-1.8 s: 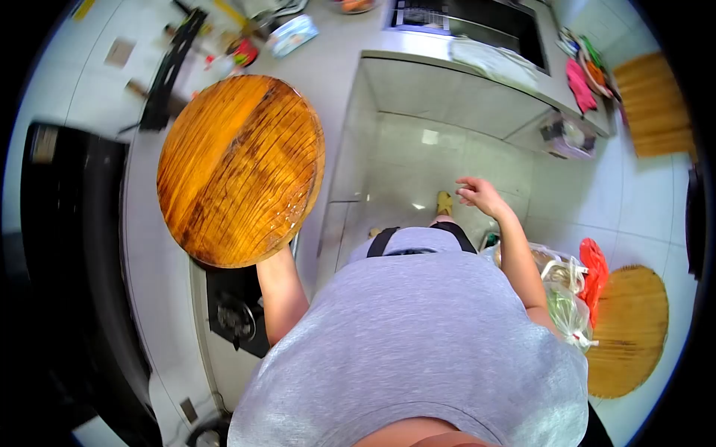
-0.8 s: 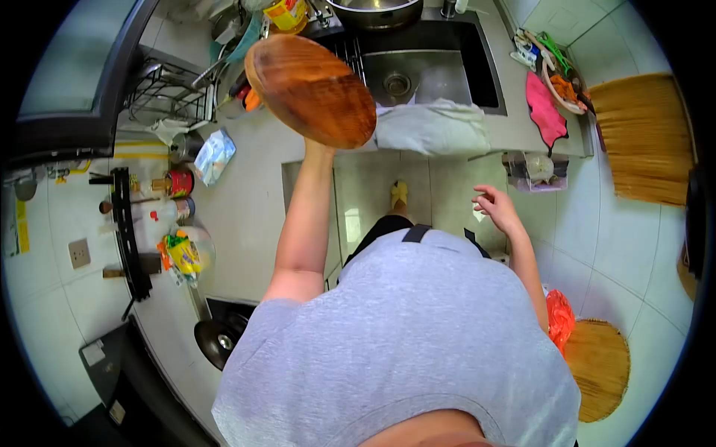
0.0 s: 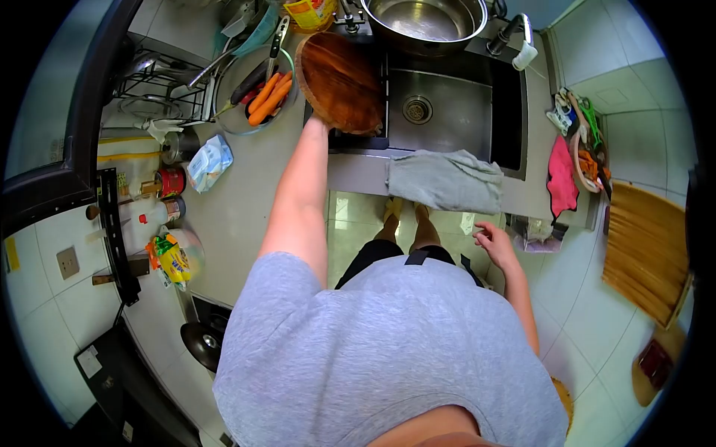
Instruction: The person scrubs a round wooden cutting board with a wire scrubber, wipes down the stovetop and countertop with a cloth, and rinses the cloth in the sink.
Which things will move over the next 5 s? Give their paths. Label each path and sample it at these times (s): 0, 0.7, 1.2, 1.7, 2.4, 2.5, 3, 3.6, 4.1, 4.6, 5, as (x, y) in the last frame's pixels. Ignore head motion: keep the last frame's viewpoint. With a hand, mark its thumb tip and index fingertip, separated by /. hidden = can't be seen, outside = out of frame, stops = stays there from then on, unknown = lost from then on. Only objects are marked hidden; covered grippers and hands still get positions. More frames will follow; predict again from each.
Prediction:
round wooden cutting board: (339, 84) (334, 87) (335, 87) (335, 89) (334, 89) (329, 86) (428, 133) (472, 162) (460, 159) (439, 148) (457, 123)
left hand: (329, 82)/(342, 78) (299, 115)/(312, 112) (299, 117)/(308, 111) (297, 115)/(307, 112) (305, 105)/(313, 109) (300, 111)/(309, 113) (341, 166)/(362, 151) (392, 161)/(413, 159) (425, 183)/(419, 161) (431, 146)/(438, 134) (439, 113)/(455, 110)
right hand: (477, 237)/(476, 227) (477, 218)/(475, 209) (477, 214)/(474, 205) (481, 212)/(479, 203) (480, 207)/(477, 198) (469, 197)/(464, 187) (461, 149)/(451, 129) (520, 172)/(498, 148) (497, 170)/(472, 148) (455, 170)/(447, 154) (533, 123)/(529, 118)

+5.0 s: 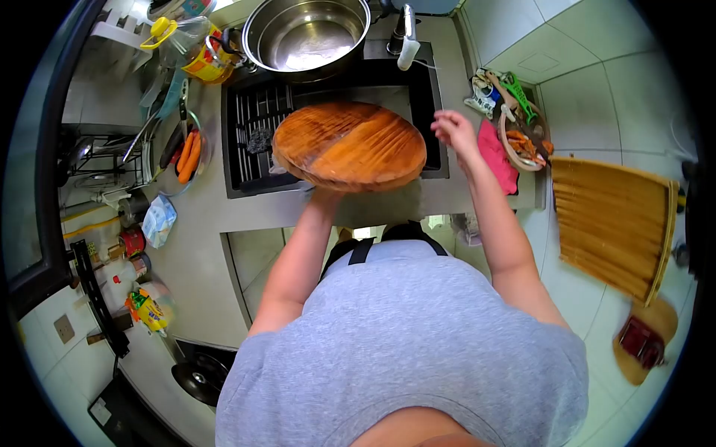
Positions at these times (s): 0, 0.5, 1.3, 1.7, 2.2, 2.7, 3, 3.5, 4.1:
round wooden cutting board: (349, 145) (372, 112) (381, 103) (380, 110) (310, 172) (239, 223) (236, 215) (273, 148) (268, 140)
steel wire scrubber: (258, 141) (258, 141) (258, 141) (258, 141) (258, 141) (256, 146) (253, 132) (334, 133) (324, 135)
left hand: (327, 141)/(346, 132) (357, 100)/(373, 90) (365, 97)/(377, 91) (360, 103)/(372, 98) (274, 177)/(289, 160) (205, 234)/(216, 217) (204, 223)/(217, 208) (240, 148)/(256, 138) (215, 182)/(233, 174)
right hand: (438, 121)/(433, 115) (408, 21)/(410, 22) (413, 19)/(412, 18) (418, 20)/(413, 17) (407, 104)/(401, 103) (263, 141)/(246, 138) (253, 141)/(251, 129) (331, 119)/(320, 122) (324, 123)/(318, 125)

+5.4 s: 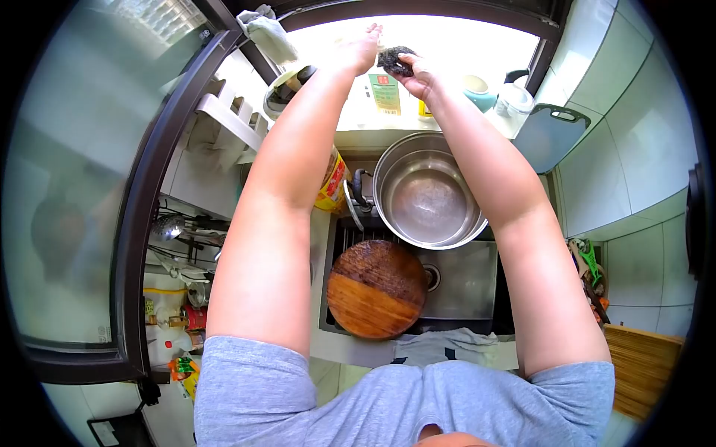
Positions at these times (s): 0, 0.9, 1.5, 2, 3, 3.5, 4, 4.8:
round wooden cutting board: (377, 288) (377, 288) (376, 290) (395, 304) (469, 334) (465, 337) (460, 339) (436, 325)
steel wire scrubber: (395, 60) (422, 212) (427, 303) (450, 302) (466, 286) (461, 294) (431, 317) (487, 293)
left hand: (366, 48)/(380, 27) (338, 271)/(340, 261) (339, 308)/(341, 308) (368, 333)/(371, 318) (458, 370)/(451, 352) (454, 375)/(449, 356) (449, 377)/(444, 359) (444, 388)/(431, 365)
right hand: (398, 53)/(396, 51) (411, 102)/(393, 91) (433, 303)/(425, 294) (450, 309)/(451, 294) (476, 299)/(471, 285) (463, 308)/(459, 296) (443, 325)/(437, 314) (485, 301)/(485, 286)

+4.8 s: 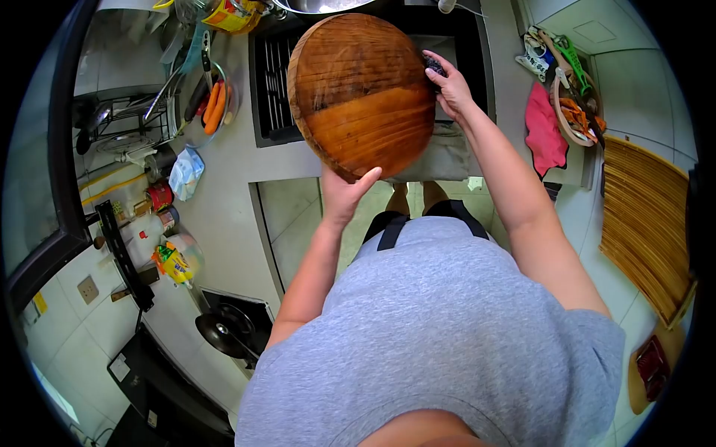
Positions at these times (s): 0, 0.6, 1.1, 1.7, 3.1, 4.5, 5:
round wooden cutting board: (362, 97) (376, 108) (379, 100) (375, 105) (355, 103) (377, 111) (389, 115)
steel wire scrubber: (433, 68) (397, 27) (329, 68) (340, 76) (382, 12) (350, 88) hidden
left hand: (372, 163)/(349, 135) (318, 133)/(336, 113) (369, 144)/(372, 123) (377, 153)/(379, 138) (293, 142)/(323, 137) (387, 162)/(394, 145) (403, 167)/(406, 154)
right hand: (426, 69)/(423, 53) (394, 38)/(374, 24) (343, 74)/(327, 58) (337, 89)/(321, 71) (366, 14)/(357, 13) (362, 88)/(346, 69) (352, 67)/(334, 51)

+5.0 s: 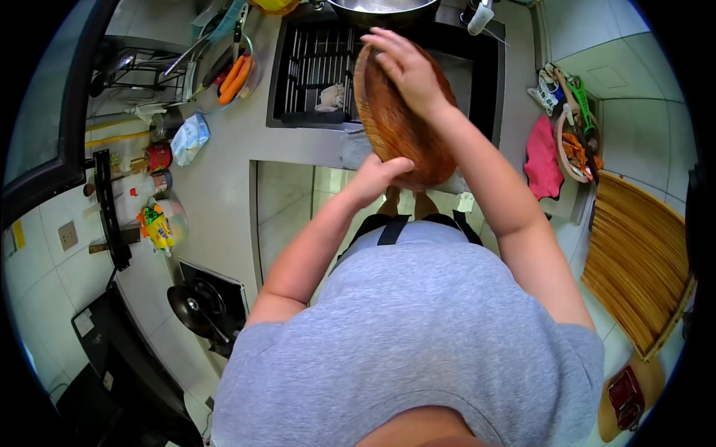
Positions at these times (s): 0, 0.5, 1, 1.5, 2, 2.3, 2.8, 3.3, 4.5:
round wooden cutting board: (405, 114) (403, 112) (399, 111) (383, 97) (405, 108) (417, 115) (418, 110) (406, 101) (470, 275)
steel wire scrubber: hidden hidden hidden (402, 13) (399, 41) (398, 57) (395, 82) (431, 80) (462, 300)
left hand: (409, 163)/(413, 153) (407, 164)/(408, 150) (403, 182)/(399, 162) (332, 135)/(350, 111) (381, 138)/(384, 115) (395, 154)/(398, 128) (394, 148)/(393, 121) (381, 138)/(381, 113) (424, 253)/(450, 244)
right hand: (382, 63)/(369, 45) (375, 51)/(364, 42) (436, 47)/(428, 45) (385, 22)/(378, 12) (361, 95)/(354, 68) (409, 45)/(405, 30) (394, 91)/(386, 62) (426, 90)/(420, 72) (438, 299)/(463, 295)

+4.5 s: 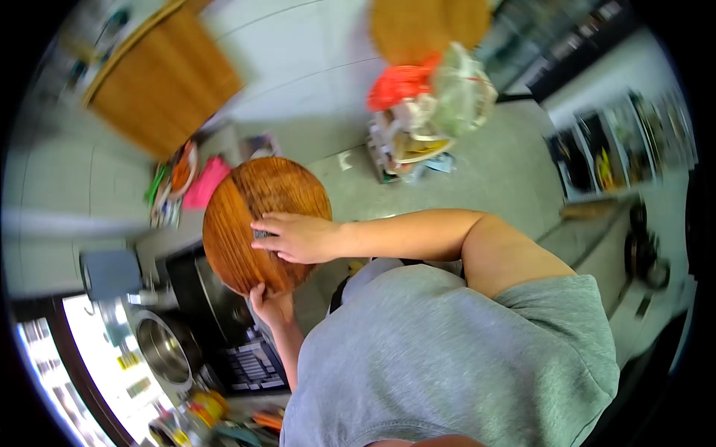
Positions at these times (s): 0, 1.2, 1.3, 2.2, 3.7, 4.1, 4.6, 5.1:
round wooden cutting board: (266, 226) (591, 126) (594, 122) (606, 91) (568, 28) (559, 25) stops
steel wire scrubber: (264, 235) (594, 130) (603, 127) (605, 83) (565, 23) (563, 19) (556, 19) (562, 25)
left hand: (259, 284)/(255, 259) (581, 126)/(581, 124) (584, 120)/(584, 119) (601, 89)/(599, 88) (571, 33)/(565, 31) (562, 28)/(557, 29) stops
right hand: (280, 252)/(256, 241) (594, 137)/(595, 125) (599, 131)/(601, 120) (606, 90)/(604, 82) (566, 25)/(563, 19) (564, 22)/(561, 17) (557, 20)/(553, 15) (564, 27)/(560, 23)

